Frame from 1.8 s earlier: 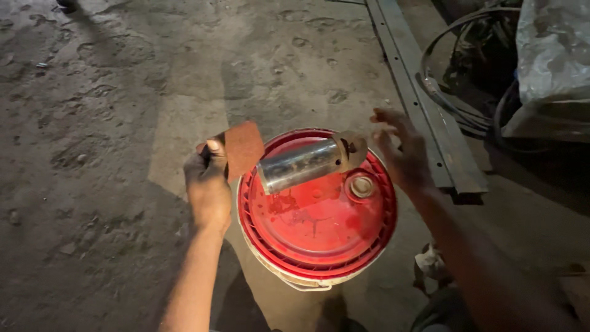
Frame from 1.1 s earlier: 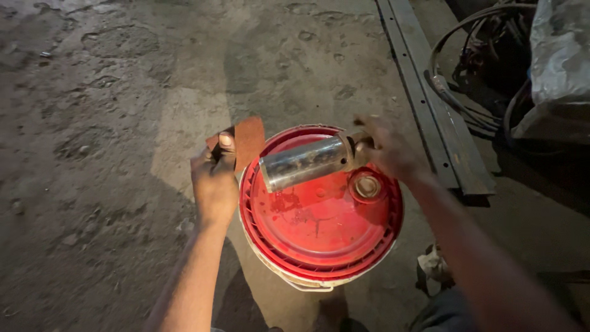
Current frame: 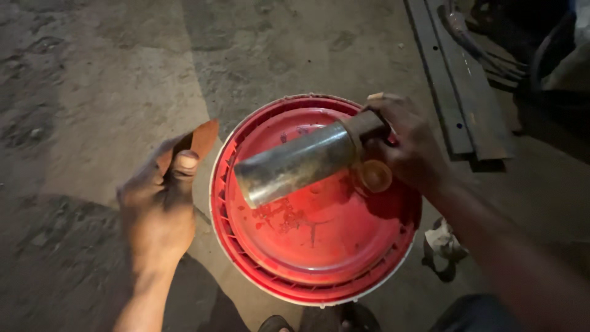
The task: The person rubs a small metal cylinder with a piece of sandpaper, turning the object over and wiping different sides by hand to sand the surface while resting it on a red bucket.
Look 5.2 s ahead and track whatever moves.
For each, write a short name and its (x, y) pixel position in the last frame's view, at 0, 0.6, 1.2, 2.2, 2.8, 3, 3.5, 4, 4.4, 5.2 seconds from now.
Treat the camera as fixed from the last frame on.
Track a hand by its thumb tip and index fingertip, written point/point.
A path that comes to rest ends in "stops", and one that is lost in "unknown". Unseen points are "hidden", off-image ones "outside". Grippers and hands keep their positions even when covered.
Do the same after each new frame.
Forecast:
shiny metal cylinder with eyed end: (306, 159) (304, 159) (304, 157) (307, 152) (306, 153) (306, 151) (306, 147) (304, 152) (303, 150) (304, 158)
piece of reddish-brown sandpaper: (195, 145) (296, 150) (247, 161) (296, 143) (300, 172) (255, 157) (268, 157) (309, 141) (313, 146) (109, 164)
left hand: (191, 148)/(189, 133) (330, 177)/(315, 138) (304, 196)/(281, 155) (326, 169)/(309, 134) (331, 192)/(303, 152) (303, 187)/(280, 152) (306, 182)/(288, 148) (310, 155)/(290, 129) (341, 168)/(323, 137) (66, 151)/(103, 183)
right hand: (370, 143)/(369, 108) (377, 127)/(371, 101) (374, 121)/(370, 100) (372, 125)/(368, 100) (371, 121)/(368, 96) (372, 120)/(367, 98) (371, 117)/(367, 93) (368, 119)/(367, 94) (372, 125)/(364, 97) (371, 119)/(370, 87)

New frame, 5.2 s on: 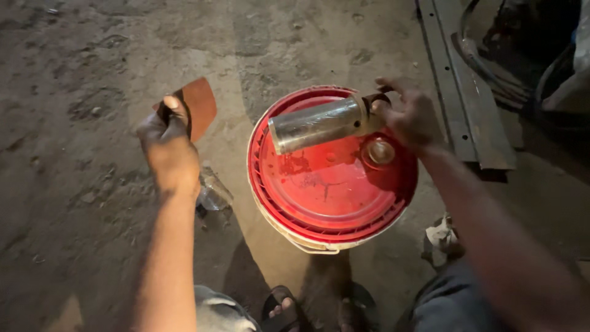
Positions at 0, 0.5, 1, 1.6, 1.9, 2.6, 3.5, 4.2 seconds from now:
shiny metal cylinder with eyed end: (324, 123) (322, 112) (322, 112) (321, 123) (318, 118) (322, 121) (324, 126) (312, 122)
piece of reddish-brown sandpaper: (192, 108) (221, 107) (294, 111) (339, 104) (327, 96) (342, 97) (338, 102) (309, 106)
left hand: (171, 93)/(184, 122) (185, 92)/(203, 97) (270, 110)/(270, 102) (289, 162)/(272, 102) (288, 157)/(276, 107) (288, 149)/(272, 107) (284, 147)/(273, 113) (280, 145)/(268, 113)
right hand: (378, 102)/(379, 78) (403, 78)/(406, 62) (362, 99)/(359, 74) (337, 126)/(331, 96) (328, 129)/(319, 92) (335, 124)/(324, 92) (345, 138)/(332, 103) (321, 142)/(309, 109)

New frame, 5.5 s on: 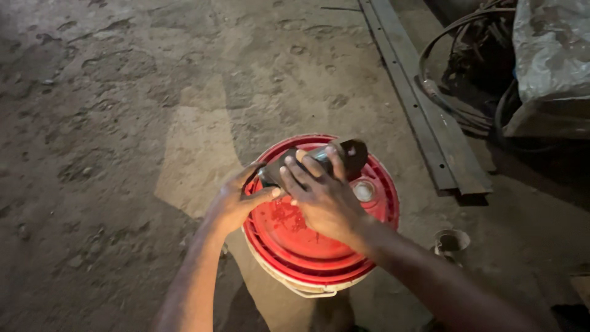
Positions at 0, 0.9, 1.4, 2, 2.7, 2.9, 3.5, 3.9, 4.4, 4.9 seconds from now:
piece of reddish-brown sandpaper: (284, 168) (320, 152) (310, 150) (314, 155) (305, 162) (274, 150) (274, 162) stops
left hand: (277, 191)/(266, 164) (283, 194)/(269, 163) (83, 178)/(77, 183) (314, 199)/(299, 146) (296, 186)/(299, 165) (268, 180)/(272, 163) stops
right hand: (297, 200)/(286, 172) (324, 176)/(319, 147) (313, 184)/(312, 152) (321, 191)/(313, 155) (353, 158)/(353, 131) (353, 155)/(354, 133) stops

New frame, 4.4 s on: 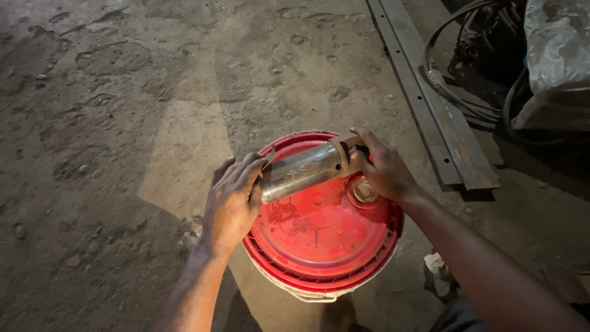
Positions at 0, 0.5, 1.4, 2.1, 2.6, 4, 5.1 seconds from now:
piece of reddish-brown sandpaper: (265, 161) (266, 161) (287, 159) (317, 162) (331, 157) (321, 195) (304, 176)
left hand: (261, 182)/(263, 158) (260, 184)/(264, 159) (281, 187)/(286, 165) (310, 166)/(311, 133) (339, 177)/(328, 133) (312, 190)/(302, 155) (282, 173)/(295, 153)
right hand: (349, 151)/(352, 128) (349, 151)/(352, 130) (352, 148)/(353, 115) (353, 143)/(346, 132) (350, 138)/(347, 126) (346, 135)/(346, 127) (342, 133)/(340, 127)

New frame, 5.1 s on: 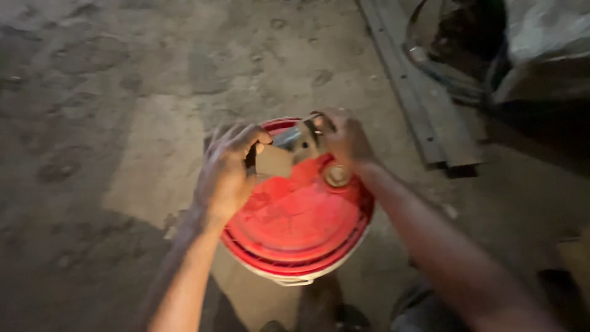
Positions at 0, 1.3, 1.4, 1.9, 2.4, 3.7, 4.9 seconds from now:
piece of reddish-brown sandpaper: (273, 160) (307, 139) (309, 140) (308, 139) (306, 140) (304, 141) (308, 137)
left hand: (251, 158)/(263, 139) (310, 154)/(299, 119) (312, 153)/(298, 120) (320, 159)/(300, 130) (312, 155)/(297, 125) (311, 160)/(295, 126) (306, 151)/(296, 121)
right hand: (317, 118)/(317, 112) (324, 119)/(323, 112) (325, 120)/(324, 113) (325, 123)/(324, 115) stops

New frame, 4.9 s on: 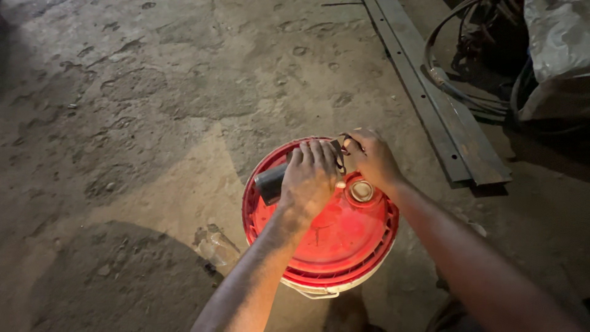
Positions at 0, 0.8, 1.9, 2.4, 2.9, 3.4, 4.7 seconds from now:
piece of reddish-brown sandpaper: (330, 155) (328, 162) (323, 158) (323, 148) (331, 151) (332, 148) (249, 183)
left hand: (329, 168)/(319, 140) (328, 174)/(317, 138) (329, 171)/(321, 145) (332, 160)/(318, 143) (328, 158)/(318, 136) (341, 161)/(319, 133) (252, 181)/(250, 165)

